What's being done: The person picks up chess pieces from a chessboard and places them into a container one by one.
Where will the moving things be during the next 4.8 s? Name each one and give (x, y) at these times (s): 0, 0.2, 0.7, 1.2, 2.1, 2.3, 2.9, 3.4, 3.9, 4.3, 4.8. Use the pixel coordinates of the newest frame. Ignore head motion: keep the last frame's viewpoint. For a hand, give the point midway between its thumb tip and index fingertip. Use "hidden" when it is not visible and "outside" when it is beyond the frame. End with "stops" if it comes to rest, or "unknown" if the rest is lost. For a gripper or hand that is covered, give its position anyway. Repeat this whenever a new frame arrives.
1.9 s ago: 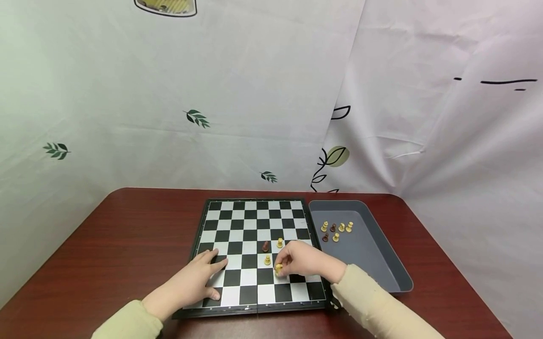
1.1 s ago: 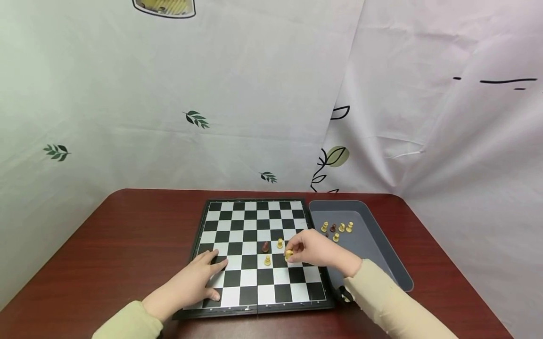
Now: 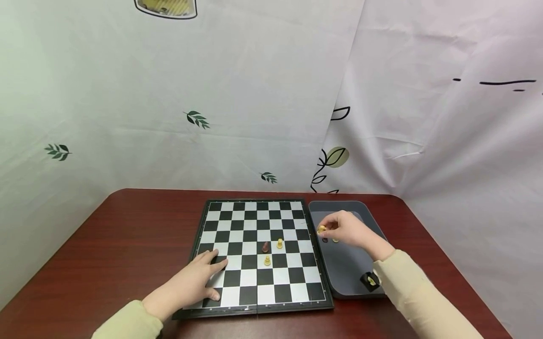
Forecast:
cream chess piece: (322, 231) (327, 226) (338, 225) (342, 227) (344, 235) stops
right hand: (317, 236) (323, 234) (334, 231) (339, 233) (342, 241) (342, 242) (342, 242) (342, 242) (346, 239) (343, 233) (329, 230)

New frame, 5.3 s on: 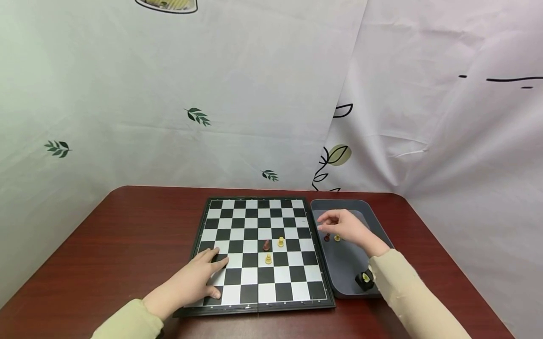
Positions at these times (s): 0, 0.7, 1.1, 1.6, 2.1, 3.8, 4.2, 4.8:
right hand: (316, 229) (302, 232) (294, 235) (287, 235) (282, 238) (274, 244) stops

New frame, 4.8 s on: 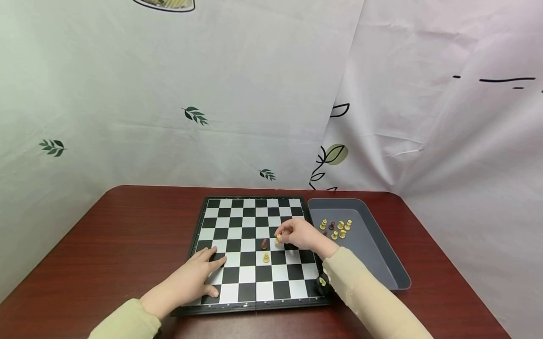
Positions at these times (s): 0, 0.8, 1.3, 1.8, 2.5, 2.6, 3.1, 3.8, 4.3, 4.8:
cream chess piece: (278, 239) (284, 238) (291, 238) (301, 231) (318, 224) (322, 222) (335, 219) (345, 221) (350, 227) (350, 231)
right hand: (272, 241) (279, 241) (287, 239) (298, 232) (315, 224) (319, 223) (334, 219) (345, 223) (350, 230) (350, 235)

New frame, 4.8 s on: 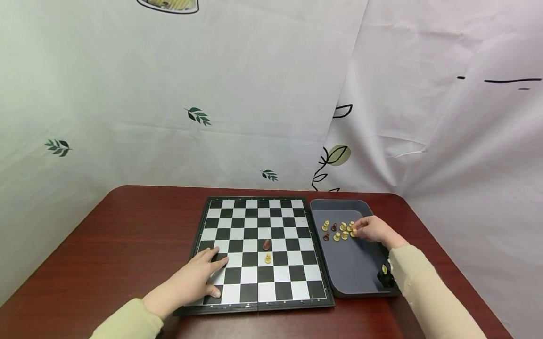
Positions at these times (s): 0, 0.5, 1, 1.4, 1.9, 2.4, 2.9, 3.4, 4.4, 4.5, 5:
right hand: (353, 236) (353, 239) (354, 239) (354, 238) (351, 230) (345, 226) (332, 225) (308, 231) (263, 257) (262, 258) (262, 261)

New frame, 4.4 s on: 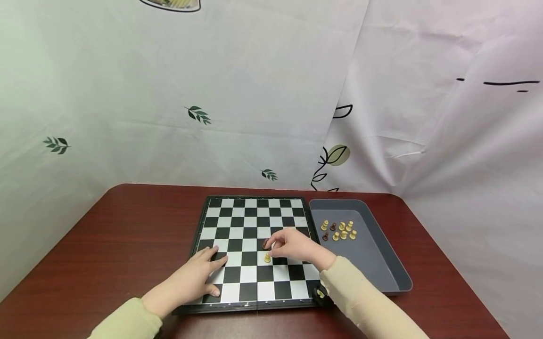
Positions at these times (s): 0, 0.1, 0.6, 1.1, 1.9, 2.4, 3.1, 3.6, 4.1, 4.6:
cream chess piece: (267, 258) (267, 258) (267, 258) (267, 258) (268, 257) (276, 251) (294, 246) (315, 237) (329, 236) (330, 239)
right hand: (263, 256) (262, 257) (261, 261) (261, 261) (262, 259) (271, 254) (290, 248) (311, 240) (326, 240) (328, 244)

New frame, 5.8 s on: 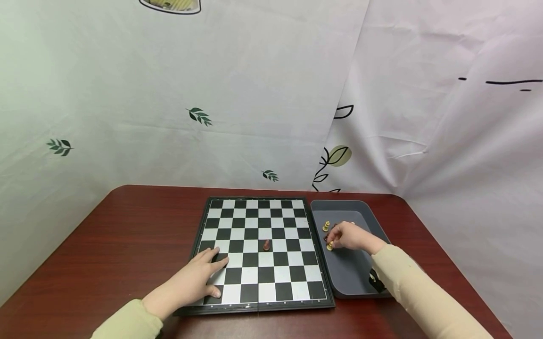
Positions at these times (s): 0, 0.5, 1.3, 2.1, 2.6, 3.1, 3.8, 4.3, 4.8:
right hand: (329, 249) (329, 241) (309, 242) (289, 253) (275, 244) (265, 243) (260, 246) stops

